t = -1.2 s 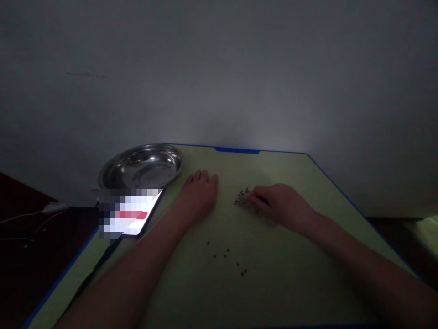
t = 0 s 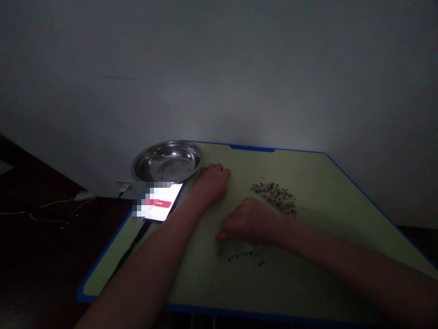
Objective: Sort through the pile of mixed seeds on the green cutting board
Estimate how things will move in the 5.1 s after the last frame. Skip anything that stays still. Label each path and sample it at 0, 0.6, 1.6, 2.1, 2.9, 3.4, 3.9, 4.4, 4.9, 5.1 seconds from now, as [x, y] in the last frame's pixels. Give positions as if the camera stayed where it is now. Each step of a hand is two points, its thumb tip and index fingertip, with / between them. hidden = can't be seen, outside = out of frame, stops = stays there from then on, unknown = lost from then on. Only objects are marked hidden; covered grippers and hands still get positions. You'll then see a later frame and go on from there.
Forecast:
clear plastic scraper: [235, 247] [257, 289] [251, 294] [269, 286] [285, 176] [250, 173] [240, 197] [249, 214] [274, 226] [272, 230]
pile of mixed seeds: [275, 196] [275, 196] [275, 196] [275, 196] [275, 196] [275, 196] [269, 203] [273, 199] [278, 194] [278, 194]
left hand: [222, 180]/[227, 177] [223, 179]/[228, 175] [227, 176]/[229, 171] [228, 176]/[229, 171] [227, 175]/[225, 167] [224, 172]/[223, 167] [221, 170]/[222, 167] [224, 172]/[223, 167] [226, 174]/[225, 167] [227, 175]/[224, 167]
right hand: [218, 238]/[232, 231] [239, 266]/[251, 265] [228, 277]/[242, 268] [250, 264]/[265, 265] [279, 163]/[283, 171] [243, 164]/[250, 165] [229, 189]/[236, 185] [234, 209]/[247, 203] [261, 211]/[275, 220] [258, 213]/[270, 222]

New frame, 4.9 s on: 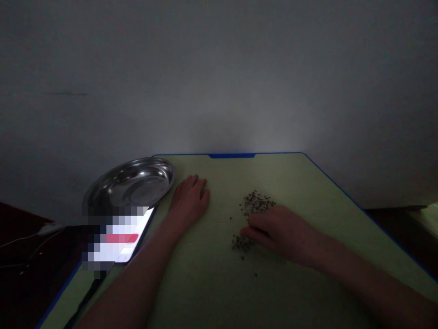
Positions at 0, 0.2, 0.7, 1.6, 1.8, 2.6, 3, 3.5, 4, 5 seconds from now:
clear plastic scraper: [259, 247] [258, 251] [263, 256] outside outside outside outside [256, 247] [258, 242] [241, 221]
right hand: [243, 231]/[259, 238] [241, 233]/[255, 241] [246, 237]/[260, 242] [235, 313]/[251, 310] [237, 326]/[253, 323] [242, 307]/[264, 310] [243, 325]/[263, 326] [247, 230]/[239, 228] [255, 227]/[238, 224] [235, 206]/[229, 206]

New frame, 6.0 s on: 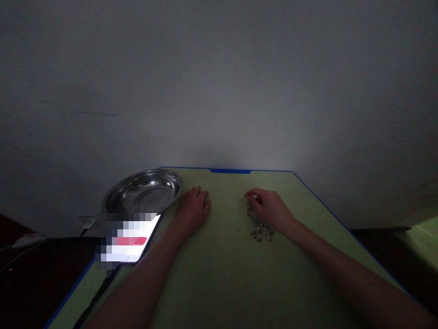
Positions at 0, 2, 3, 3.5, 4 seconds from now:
clear plastic scraper: [252, 210] hidden [226, 231] [239, 204] [238, 202]

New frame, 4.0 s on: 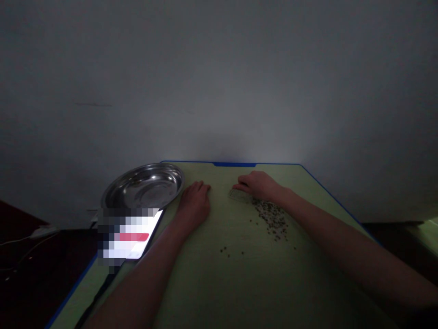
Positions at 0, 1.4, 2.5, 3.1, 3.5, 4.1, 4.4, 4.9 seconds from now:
clear plastic scraper: [242, 196] [248, 229] [271, 261] [272, 265] [276, 266] [279, 272] [275, 259] [265, 262]
right hand: [233, 186]/[243, 188] [235, 216]/[247, 216] [254, 247]/[274, 252] [256, 252]/[276, 257] [261, 253]/[282, 257] [259, 258]/[280, 262] [257, 248]/[277, 252] [250, 248]/[267, 255]

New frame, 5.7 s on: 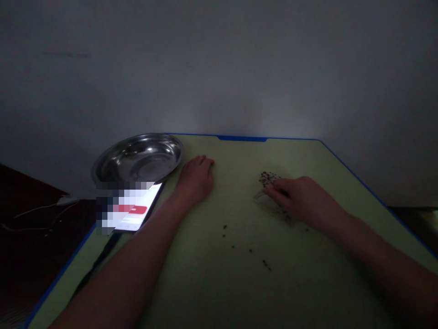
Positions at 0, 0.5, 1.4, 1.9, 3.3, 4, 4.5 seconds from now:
clear plastic scraper: [274, 207] [228, 207] [255, 277] [263, 316] [249, 323] [348, 235] [320, 229]
right hand: [264, 191]/[276, 202] [212, 200]/[231, 196] [237, 260]/[255, 255] [242, 297]/[262, 293] [221, 315]/[239, 288] [336, 207]/[347, 228] [312, 207]/[322, 226]

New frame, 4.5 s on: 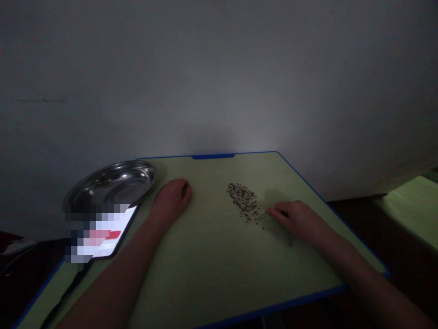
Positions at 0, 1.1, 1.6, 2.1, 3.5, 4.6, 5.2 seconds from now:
clear plastic scraper: [275, 228] [265, 240] [260, 228] [261, 222] [264, 225] [248, 234] [236, 293]
right hand: [267, 210]/[278, 225] [257, 218]/[267, 231] [251, 213]/[261, 223] [252, 203]/[262, 217] [258, 209]/[269, 223] [240, 215]/[250, 223] [218, 271]/[236, 272]

